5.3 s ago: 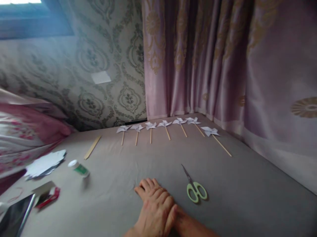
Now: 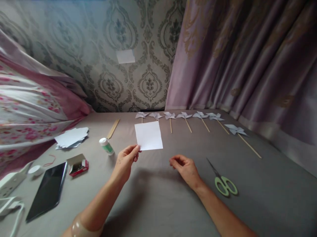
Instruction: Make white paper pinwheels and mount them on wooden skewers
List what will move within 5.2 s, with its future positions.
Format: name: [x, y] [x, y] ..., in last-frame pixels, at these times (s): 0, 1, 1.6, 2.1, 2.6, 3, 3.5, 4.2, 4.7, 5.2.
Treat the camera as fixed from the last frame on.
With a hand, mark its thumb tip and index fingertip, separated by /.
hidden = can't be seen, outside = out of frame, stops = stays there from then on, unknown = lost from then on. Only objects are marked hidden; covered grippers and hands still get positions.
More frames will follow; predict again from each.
green-handled scissors: [221, 179] [221, 179] [221, 179] [217, 179] [216, 174] [178, 134] [154, 137] [157, 135] stops
white paper square: [149, 136] [174, 142] [158, 135] [154, 134] [154, 134] [149, 114] [143, 111] [150, 114] stops
left hand: [142, 147]/[141, 149] [175, 152]/[173, 152] [164, 143]/[160, 147] [158, 142]/[154, 146] [158, 141]/[154, 147] [155, 123]/[150, 128] [149, 119]/[143, 125] [155, 123]/[151, 127] [155, 123]/[151, 127] [155, 122]/[152, 124]
right hand: [169, 159]/[170, 162] [183, 148]/[182, 152] [208, 160]/[209, 163] [220, 187]/[230, 195] [216, 179]/[227, 188] [181, 135]/[182, 145] [154, 142]/[159, 148] [157, 144]/[164, 148] stops

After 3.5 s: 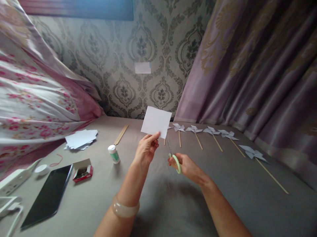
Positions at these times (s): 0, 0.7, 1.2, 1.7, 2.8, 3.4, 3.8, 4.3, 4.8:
white paper square: [157, 122] [163, 126] [163, 126] [163, 126] [162, 124] [162, 123] [162, 124] [165, 125] [165, 125]
left hand: [163, 132]/[155, 136] [169, 137]/[163, 139] [169, 137]/[163, 140] [169, 136]/[165, 137] [168, 135]/[164, 137] [167, 137]/[161, 139] [166, 136]/[162, 139] [168, 138]/[164, 140] [168, 138]/[164, 140]
right hand: [167, 158]/[170, 165] [169, 160]/[175, 165] [169, 161]/[177, 165] [170, 162]/[178, 167] [169, 163]/[177, 166] [168, 161]/[177, 165] stops

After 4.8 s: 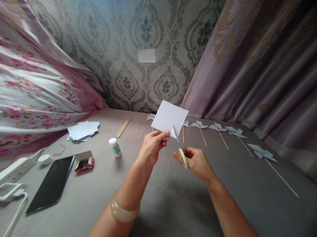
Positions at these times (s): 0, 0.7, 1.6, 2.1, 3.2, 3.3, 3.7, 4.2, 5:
green-handled scissors: [180, 149] [180, 149] [180, 152] [208, 138] [219, 136] [219, 137] [207, 141] [188, 152] [193, 177]
white paper square: [170, 119] [170, 119] [170, 120] [170, 127] [192, 131] [192, 131] [185, 133] [165, 127] [166, 131]
left hand: [172, 133]/[167, 135] [172, 133]/[167, 135] [173, 134]/[167, 136] [167, 137]/[164, 138] [182, 138]/[178, 142] [187, 142]/[182, 144] [189, 145]/[183, 149] [172, 138]/[164, 142] [172, 141]/[167, 144]
right hand: [172, 155]/[180, 160] [171, 154]/[181, 160] [170, 156]/[179, 161] [195, 141]/[195, 144] [203, 136]/[206, 137] [202, 136]/[205, 138] [196, 137]/[197, 140] [184, 156]/[188, 161] [199, 185]/[199, 181]

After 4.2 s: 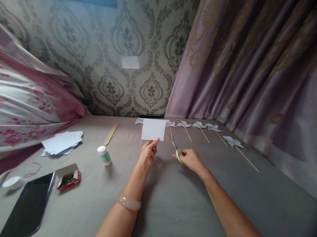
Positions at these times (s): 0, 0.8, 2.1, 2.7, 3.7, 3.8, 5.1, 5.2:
green-handled scissors: [177, 150] [183, 172] [186, 172] [178, 174] [185, 178] stops
white paper square: [154, 130] [156, 133] [179, 145] [180, 148] [173, 137] [174, 138] stops
left hand: [161, 139]/[155, 144] [162, 142]/[157, 145] [184, 160]/[179, 161] [183, 163]/[179, 164] [176, 151]/[172, 153] [177, 153]/[173, 154] stops
right hand: [173, 155]/[177, 159] [189, 178]/[189, 175] [180, 173]/[179, 178] [174, 181]/[173, 181] [178, 181]/[183, 187] [178, 181]/[183, 187] [177, 182]/[186, 187] [177, 181]/[187, 187]

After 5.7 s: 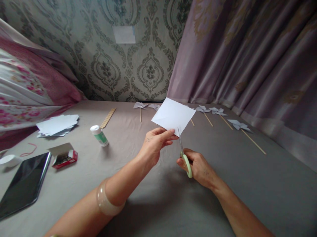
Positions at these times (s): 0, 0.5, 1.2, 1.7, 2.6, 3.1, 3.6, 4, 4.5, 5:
green-handled scissors: [184, 155] [183, 154] [182, 153] [184, 152] [185, 151] [185, 150] [185, 150] [182, 155] [207, 140] [204, 142]
white paper square: [173, 116] [173, 116] [172, 116] [178, 120] [178, 120] [180, 121] [179, 121] [173, 116] [176, 139] [176, 135]
left hand: [176, 130]/[174, 133] [177, 130]/[174, 133] [176, 130]/[173, 134] [180, 135]/[178, 138] [180, 135]/[178, 138] [182, 136]/[179, 139] [181, 136]/[178, 139] [175, 130]/[172, 133] [167, 135]/[166, 137] [165, 132]/[165, 133]
right hand: [174, 159]/[185, 165] [174, 158]/[185, 165] [173, 156]/[184, 165] [175, 155]/[185, 164] [176, 153]/[186, 163] [176, 153]/[187, 163] [176, 153]/[188, 164] [174, 158]/[183, 163] [192, 139]/[192, 142] [189, 144]/[193, 151]

